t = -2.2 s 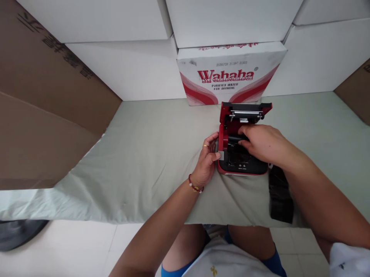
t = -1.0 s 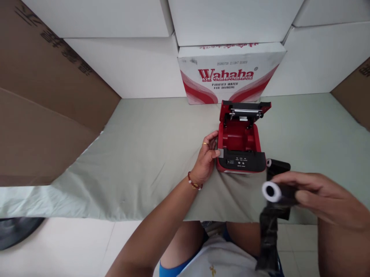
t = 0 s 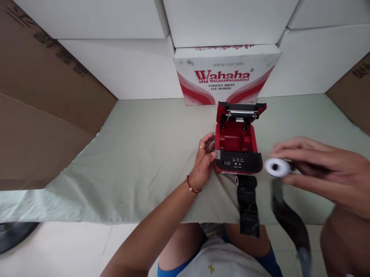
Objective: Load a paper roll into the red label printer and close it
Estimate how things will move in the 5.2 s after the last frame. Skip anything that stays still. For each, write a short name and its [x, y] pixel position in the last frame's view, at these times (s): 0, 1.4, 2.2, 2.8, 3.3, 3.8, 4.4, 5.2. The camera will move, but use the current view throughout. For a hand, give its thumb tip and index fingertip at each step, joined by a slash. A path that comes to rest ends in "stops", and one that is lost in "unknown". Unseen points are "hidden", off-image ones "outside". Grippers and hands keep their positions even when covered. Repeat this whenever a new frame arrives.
black paper roll: [286, 167] [232, 147] hidden hidden [234, 142] [235, 143] [232, 141] [233, 139]
left hand: [215, 152]/[213, 135] [235, 183]/[250, 172] [215, 158]/[221, 139] [219, 154]/[206, 127] [219, 153]/[208, 129] [217, 153]/[215, 133] stops
right hand: [282, 171]/[273, 154] [271, 126]/[251, 119] [263, 150]/[247, 145] [264, 177]/[244, 166] [262, 171]/[245, 165] [249, 138]/[236, 143] [244, 140]/[238, 139] [241, 139]/[239, 136]

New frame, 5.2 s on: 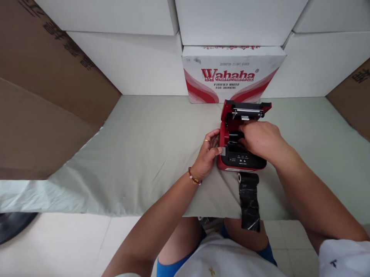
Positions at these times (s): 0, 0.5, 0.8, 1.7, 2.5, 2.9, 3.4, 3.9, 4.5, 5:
black paper roll: [249, 179] [249, 179] [249, 179] [249, 179] [256, 194] [243, 134] [239, 139] [239, 139] hidden hidden
black paper roll: [236, 137] [236, 135] [236, 134] [292, 148] [278, 161] stops
left hand: [223, 149]/[220, 131] [223, 148]/[220, 131] [223, 148]/[220, 131] [223, 148]/[220, 132] [219, 151]/[218, 137] [232, 182]/[234, 155] [239, 176]/[257, 162] [240, 174]/[255, 165] [239, 172]/[253, 165] [224, 143]/[226, 130]
right hand: [244, 138]/[242, 135] [245, 136]/[242, 131] [245, 135]/[241, 130] [297, 146]/[286, 145] [261, 195]/[253, 186] [246, 137]/[243, 131] [244, 132]/[240, 131] [278, 107]/[260, 102] [261, 151]/[248, 143] [258, 158]/[246, 148]

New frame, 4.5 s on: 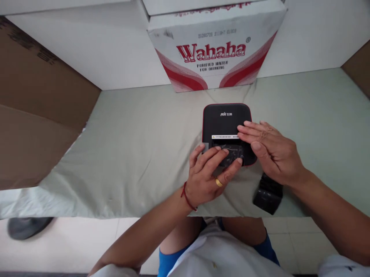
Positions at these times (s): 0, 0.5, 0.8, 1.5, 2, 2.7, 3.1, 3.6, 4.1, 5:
black paper roll: hidden hidden hidden hidden hidden [220, 134] [224, 135] [226, 128] [279, 189] [244, 177]
black paper roll: [271, 185] [271, 185] [271, 185] [271, 185] [271, 185] [271, 185] [271, 185] [271, 185] [271, 185] [245, 146]
left hand: [226, 171]/[241, 163] [205, 140]/[208, 123] [210, 144]/[204, 108] [208, 151]/[203, 109] [207, 150]/[203, 110] [209, 150]/[199, 113] [208, 150]/[203, 116] [208, 148]/[204, 114] stops
right hand: [251, 145]/[235, 137] [246, 155]/[232, 143] [251, 168]/[239, 162] [250, 170]/[236, 162] [252, 172]/[236, 162] [260, 175]/[240, 168] [232, 127]/[228, 132] [230, 131]/[226, 124] [270, 189]/[262, 182] unknown

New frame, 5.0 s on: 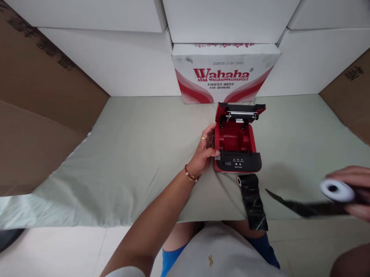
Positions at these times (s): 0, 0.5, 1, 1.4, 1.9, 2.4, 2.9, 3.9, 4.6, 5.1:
black paper roll: [249, 148] [237, 139] [231, 135] [234, 141] hidden hidden hidden [236, 136] [231, 139] [233, 136]
left hand: [220, 153]/[216, 125] [221, 154]/[216, 126] [221, 156]/[217, 133] [237, 177]/[251, 168] [237, 177]/[249, 169] [212, 159]/[217, 136] [219, 154]/[207, 129] [205, 140]/[203, 137] [210, 144]/[211, 145] [211, 144]/[212, 145]

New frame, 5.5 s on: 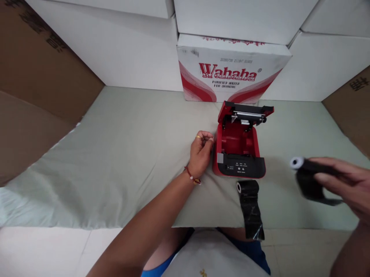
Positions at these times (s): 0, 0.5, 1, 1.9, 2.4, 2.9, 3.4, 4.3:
black paper roll: [248, 188] [249, 189] [259, 150] [235, 143] [236, 148] hidden hidden hidden
black paper roll: [255, 156] [281, 182] stops
left hand: [213, 139]/[212, 139] [212, 138]/[211, 139] [210, 153]/[215, 145] [246, 179]/[255, 175] [249, 179]/[257, 175] [231, 173]/[241, 154] [216, 154]/[227, 148] [225, 158]/[214, 119]

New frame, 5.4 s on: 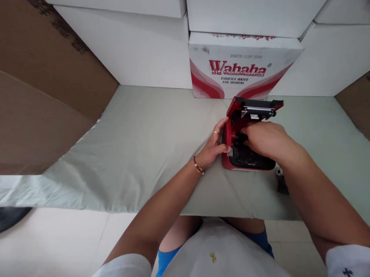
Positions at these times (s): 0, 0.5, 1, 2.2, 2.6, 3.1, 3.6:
black paper roll: [243, 138] [257, 150] [274, 165] stops
black paper roll: [281, 172] [281, 172] [281, 172] [266, 217] [270, 147] [245, 134] [245, 138]
left hand: [232, 148]/[229, 118] [231, 147]/[229, 118] [231, 150]/[228, 118] [272, 231]/[270, 216] [254, 203]/[252, 179] [261, 190]/[274, 166] [265, 191]/[275, 173]

